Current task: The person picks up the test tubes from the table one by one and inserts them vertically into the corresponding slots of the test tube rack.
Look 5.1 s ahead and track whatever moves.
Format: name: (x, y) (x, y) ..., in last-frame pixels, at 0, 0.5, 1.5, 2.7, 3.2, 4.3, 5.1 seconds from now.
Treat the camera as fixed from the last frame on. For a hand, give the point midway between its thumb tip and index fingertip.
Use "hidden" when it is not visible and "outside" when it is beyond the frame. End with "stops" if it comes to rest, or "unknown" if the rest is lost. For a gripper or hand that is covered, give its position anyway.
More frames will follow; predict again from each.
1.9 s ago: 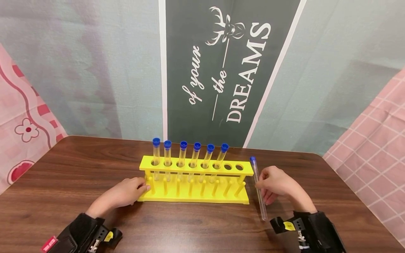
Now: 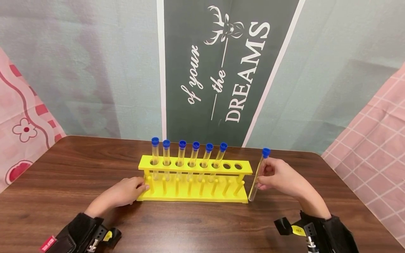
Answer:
clear test tube with blue cap: (259, 175) (258, 174) (257, 174) (257, 171) (257, 167) (255, 158) (247, 151)
right hand: (262, 180) (260, 179) (258, 179) (259, 176) (259, 172) (258, 163) (250, 156)

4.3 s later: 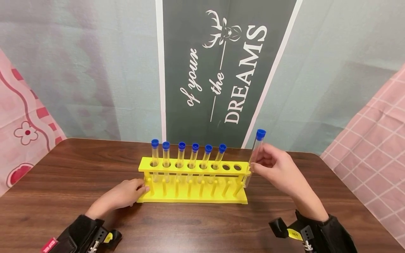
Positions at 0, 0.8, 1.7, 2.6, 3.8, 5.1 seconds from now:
clear test tube with blue cap: (253, 159) (245, 152) (240, 147) (234, 155) (228, 164) (227, 165)
right hand: (257, 164) (249, 157) (243, 152) (239, 156) (234, 166) (232, 169)

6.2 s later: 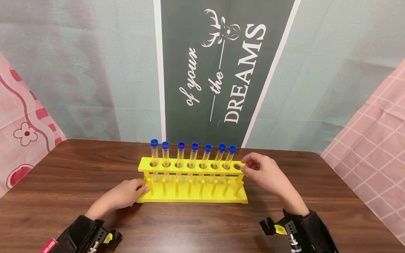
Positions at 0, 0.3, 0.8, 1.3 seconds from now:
right hand: (246, 168) (250, 167) (254, 167) unknown

